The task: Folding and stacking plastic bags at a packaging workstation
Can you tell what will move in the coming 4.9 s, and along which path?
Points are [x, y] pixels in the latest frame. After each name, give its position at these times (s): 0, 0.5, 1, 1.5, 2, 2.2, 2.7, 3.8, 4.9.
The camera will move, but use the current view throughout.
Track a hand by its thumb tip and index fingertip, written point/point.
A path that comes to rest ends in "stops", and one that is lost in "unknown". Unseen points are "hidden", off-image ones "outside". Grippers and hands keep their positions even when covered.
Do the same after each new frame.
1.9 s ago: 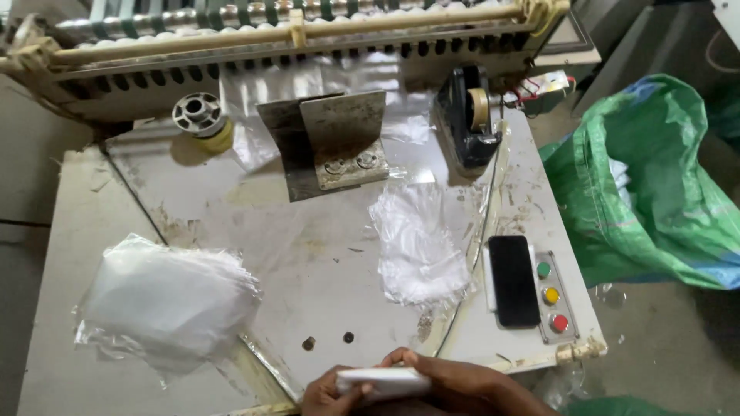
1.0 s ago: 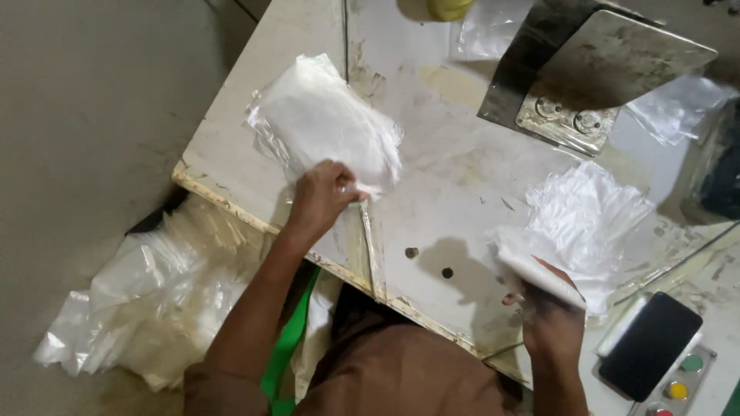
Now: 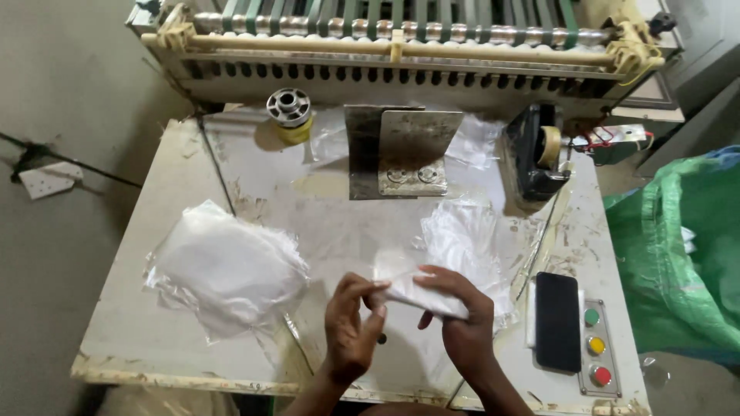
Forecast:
folded bundle of clear plastic bags: [421, 295] [380, 294] [395, 306] [381, 314] [393, 327] [399, 359] [408, 370] [386, 281] [414, 298]
left hand: [387, 314]/[390, 285] [426, 352]/[448, 339] [396, 328]/[377, 280] [378, 320]/[367, 284] [386, 321]/[382, 295] [391, 333]/[387, 319] [406, 344]/[403, 342] [389, 299]/[400, 286] [423, 315]/[432, 302]
right hand: [430, 301]/[415, 286] [416, 309]/[402, 300] [423, 280]/[413, 274] [383, 318]/[380, 279] [404, 314]/[398, 289] [402, 329]/[398, 317] [413, 342]/[410, 343] [557, 137]/[557, 161] [436, 322]/[440, 316]

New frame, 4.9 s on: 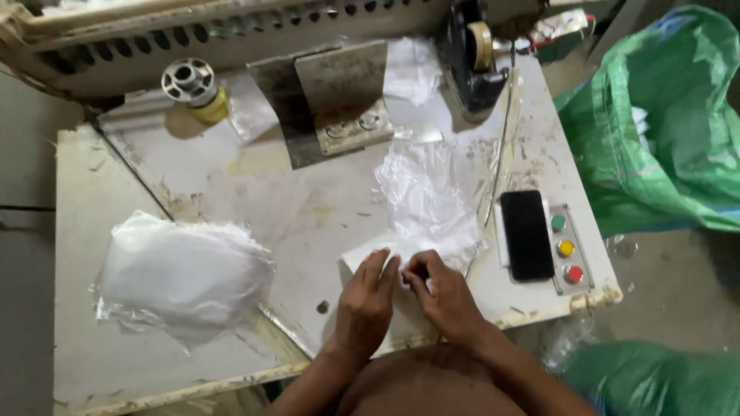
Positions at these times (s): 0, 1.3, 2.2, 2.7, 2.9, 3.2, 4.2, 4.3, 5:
folded bundle of clear plastic bags: [382, 261] [442, 207] stops
bundle of clear plastic bags: [427, 201] [415, 186] [384, 375] [385, 296] [364, 302] [380, 299] [394, 296] [408, 276] [440, 294]
left hand: [390, 279]/[396, 265] [422, 251]/[403, 229] [352, 379]/[364, 364] [346, 313]/[324, 287] [331, 304]/[335, 276] [278, 310]/[256, 278] [342, 315]/[343, 311] [343, 304]/[353, 304] [377, 298]/[391, 295]
right hand: [406, 281]/[409, 274] [434, 218]/[438, 183] [413, 363]/[384, 362] [391, 303]/[390, 293] [372, 312]/[369, 300] [367, 303]/[361, 294] [396, 290]/[381, 284] [423, 276]/[408, 266] [460, 283]/[445, 269]

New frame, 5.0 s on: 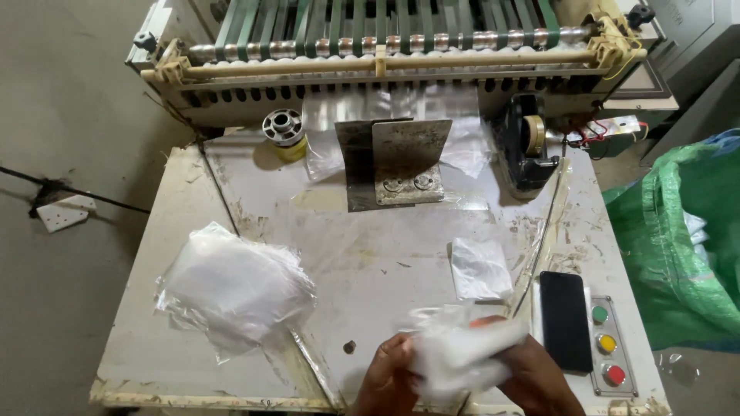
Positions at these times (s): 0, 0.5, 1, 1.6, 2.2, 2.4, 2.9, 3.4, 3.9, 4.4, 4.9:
bundle of clear plastic bags: [465, 352] [442, 309] [400, 283] [405, 316] [401, 302] [401, 300] [416, 372] [423, 378] [417, 310] [412, 295] [436, 298]
left hand: [403, 341]/[417, 341] [421, 343]/[422, 319] [423, 329]/[432, 315] [402, 334]/[390, 291] [397, 320]/[387, 282] [386, 324]/[379, 287] [409, 344]/[405, 336] [415, 347]/[410, 349] [391, 293]/[404, 282] [400, 318]/[420, 306] [431, 324]/[443, 317]
right hand: [489, 342]/[475, 326] [438, 316]/[436, 297] [427, 308]/[414, 306] [417, 297]/[417, 308] [402, 326]/[404, 284] [413, 317]/[416, 284] [421, 335]/[411, 328] [435, 342]/[426, 349] [484, 240]/[484, 200] [539, 140]/[532, 152] [480, 252]/[479, 235]

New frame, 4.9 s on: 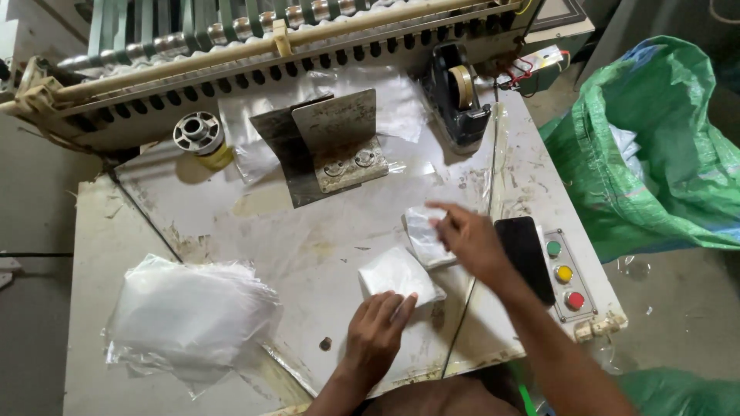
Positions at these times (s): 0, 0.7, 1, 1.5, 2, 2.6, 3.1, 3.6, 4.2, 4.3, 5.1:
folded bundle of clear plastic bags: [425, 237] [425, 237] [440, 267] [495, 260] hidden hidden hidden hidden hidden hidden hidden
bundle of clear plastic bags: [399, 280] [443, 230] [436, 230] [488, 237] hidden hidden hidden hidden hidden hidden hidden
stack of clear plastic bags: hidden hidden hidden hidden [251, 151] [251, 151] [251, 151] [251, 151] [253, 147] [259, 156] [485, 186]
loose stack of clear plastic bags: hidden hidden hidden hidden [397, 108] [397, 108] [397, 108] [386, 102] [376, 94] [374, 94] [411, 125]
left hand: [400, 306]/[410, 297] [431, 225]/[419, 204] [438, 249]/[416, 217] [438, 244]/[437, 228] [499, 270]/[490, 237] [470, 302]/[453, 260] [339, 264]/[324, 235] [341, 254]/[330, 229] [359, 259]/[351, 234] [366, 262]/[361, 238] [461, 182]/[457, 185]
right hand: [434, 222]/[431, 204] [449, 238]/[462, 222] [439, 250]/[455, 223] [532, 242]/[522, 220] [585, 221]/[602, 210] [507, 289]/[545, 257] [410, 241]/[430, 214] [393, 131]/[406, 131] [396, 84]/[377, 91] [377, 94]/[378, 94] [471, 198]/[470, 193]

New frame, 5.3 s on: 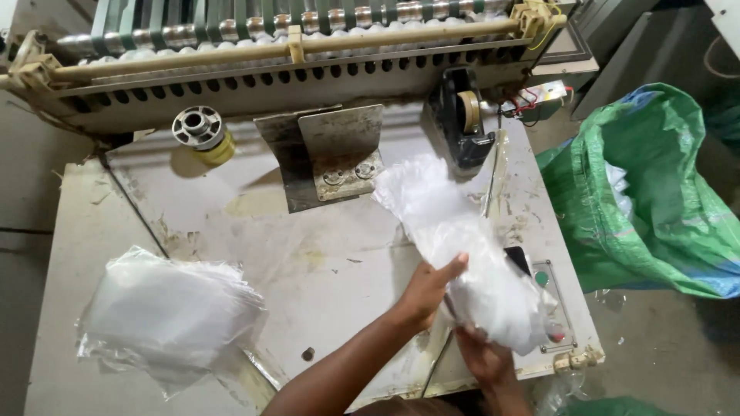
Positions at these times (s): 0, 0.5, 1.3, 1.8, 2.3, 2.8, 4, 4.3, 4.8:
stack of clear plastic bags: [497, 295] [317, 364] [303, 317] [289, 286] [345, 283] [372, 260] [371, 385] [387, 310] [402, 294]
loose stack of clear plastic bags: [422, 199] [404, 248] [401, 305] [413, 272] [424, 244] stops
left hand: [469, 248]/[467, 251] [341, 359]/[317, 354] [300, 321]/[301, 321] [236, 304]/[247, 288] [325, 280]/[332, 285] [351, 312]/[344, 317] [351, 381]/[346, 365] [335, 333]/[329, 310] [251, 326]/[232, 303]
right hand: [497, 290]/[479, 280] [395, 325]/[343, 274] [381, 295]/[387, 299] [412, 248]/[418, 248] [402, 263]/[397, 230] [378, 308]/[395, 305] [387, 372]/[371, 366] [384, 329]/[384, 316] [389, 315]/[390, 302]

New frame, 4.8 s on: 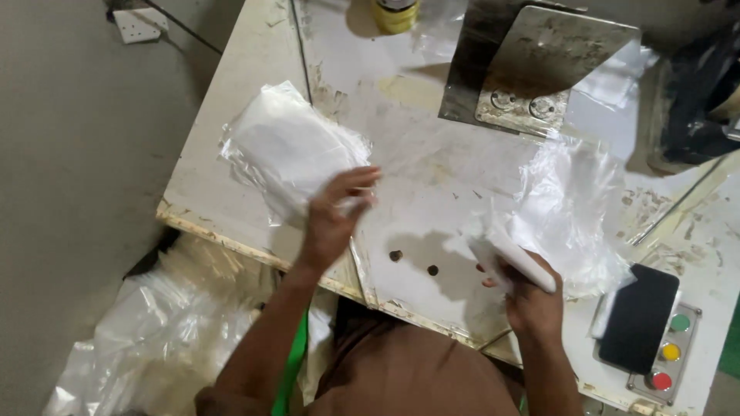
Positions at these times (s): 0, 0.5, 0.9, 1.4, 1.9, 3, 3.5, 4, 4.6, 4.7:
stack of clear plastic bags: [509, 254] [442, 225] [493, 249] [551, 258] [481, 259] [455, 256] [459, 246] [457, 301] [467, 317] [467, 317]
single clear plastic bag: [295, 150] [306, 165] [361, 206] [504, 254] [446, 217] hidden hidden hidden hidden hidden
left hand: [379, 205]/[373, 174] [330, 197]/[343, 199] [373, 206]/[373, 210] [452, 265]/[472, 241] [489, 242]/[494, 236] [462, 258]/[460, 214] [439, 253]/[442, 220] [452, 279]/[451, 260] [463, 291]/[467, 272] [468, 284]/[475, 264]
right hand: [500, 266]/[507, 255] [435, 241]/[449, 216] [478, 255]/[477, 231] [528, 282]/[528, 269] [481, 262]/[482, 247] [453, 267]/[464, 227] [472, 251]/[491, 216] [464, 274]/[466, 258] [491, 296]/[482, 298] [494, 272]/[489, 287]

